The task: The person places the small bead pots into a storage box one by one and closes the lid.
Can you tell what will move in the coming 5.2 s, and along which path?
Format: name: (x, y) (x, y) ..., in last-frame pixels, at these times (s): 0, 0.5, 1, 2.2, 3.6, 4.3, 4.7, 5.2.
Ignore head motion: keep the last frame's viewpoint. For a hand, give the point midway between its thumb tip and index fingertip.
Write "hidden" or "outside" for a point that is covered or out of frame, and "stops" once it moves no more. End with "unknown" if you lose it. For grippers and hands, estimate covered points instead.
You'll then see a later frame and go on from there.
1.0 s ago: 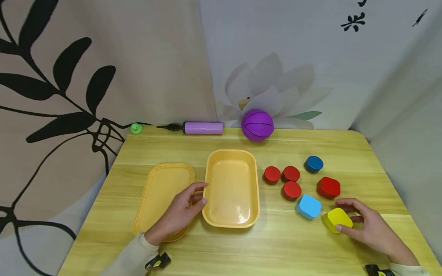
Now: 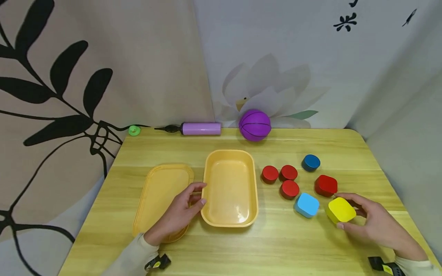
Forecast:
yellow square bead pot: (340, 211) (323, 190) (295, 178) (228, 197) (216, 208) stops
right hand: (331, 209) (312, 191) (287, 179) (221, 196) (221, 199) (269, 189) (293, 189) (301, 195)

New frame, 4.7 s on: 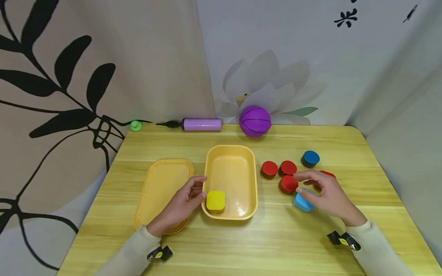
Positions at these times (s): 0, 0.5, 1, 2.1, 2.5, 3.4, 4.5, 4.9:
light blue square bead pot: (303, 202) (303, 202) (305, 200) (293, 187) (277, 177) (238, 184) (233, 203) (233, 203)
right hand: (291, 183) (299, 190) (297, 197) (287, 186) (271, 176) (231, 185) (226, 203) (230, 191)

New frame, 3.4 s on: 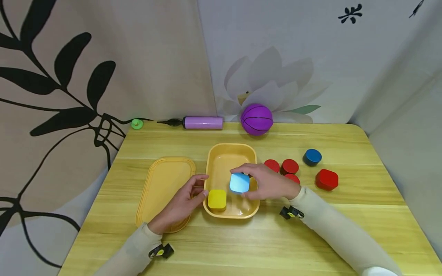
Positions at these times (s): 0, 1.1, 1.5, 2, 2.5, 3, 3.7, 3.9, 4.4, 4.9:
light blue square bead pot: (240, 183) (235, 202) stops
red square bead pot: (327, 179) (327, 179) (327, 179) (327, 179) (327, 179) (327, 179) (327, 178) (327, 177) (323, 169) (307, 161)
right hand: (233, 184) (228, 202) (232, 190) (258, 178) (297, 172) (318, 167) (317, 176) (317, 175) (314, 168) (297, 160)

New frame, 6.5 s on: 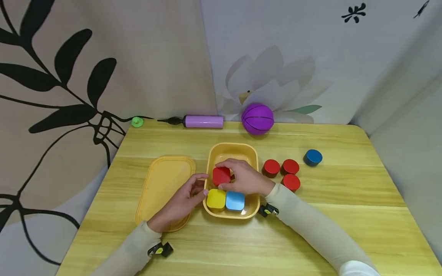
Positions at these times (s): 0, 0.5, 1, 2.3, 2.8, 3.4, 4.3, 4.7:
dark blue round bead pot: (313, 158) (313, 158) (313, 158) (313, 158) (313, 158) (315, 158) (312, 152) (297, 149)
right hand: (214, 176) (211, 180) (212, 175) (273, 149) (305, 146) (307, 152) (305, 148) (290, 145)

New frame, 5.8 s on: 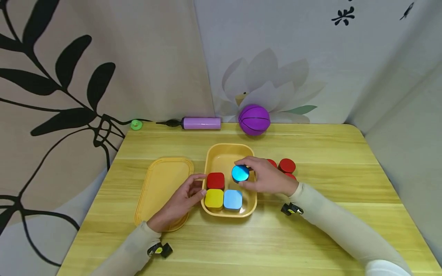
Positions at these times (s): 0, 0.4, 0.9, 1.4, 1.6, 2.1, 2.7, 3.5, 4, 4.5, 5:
dark blue round bead pot: (240, 174) (234, 181) (233, 186) stops
red round bead pot: (291, 177) (291, 177) (291, 177) (291, 177) (291, 177) (291, 177) (291, 177) (288, 182) (288, 181) (286, 174) (276, 162)
right hand: (233, 174) (226, 182) (223, 186) (225, 180) (229, 178) (255, 165) (288, 167) (286, 181) (283, 183) (283, 176) (272, 164)

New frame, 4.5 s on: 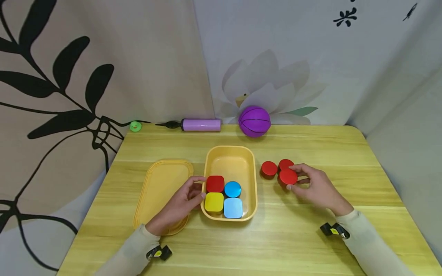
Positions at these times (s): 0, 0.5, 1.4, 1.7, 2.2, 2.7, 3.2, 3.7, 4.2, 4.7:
red round bead pot: (287, 178) (276, 166) (235, 161) (221, 165) (216, 169) stops
right hand: (283, 178) (272, 166) (231, 162) (217, 165) (213, 169) (212, 168) (219, 163) (241, 160) (269, 155) (281, 158)

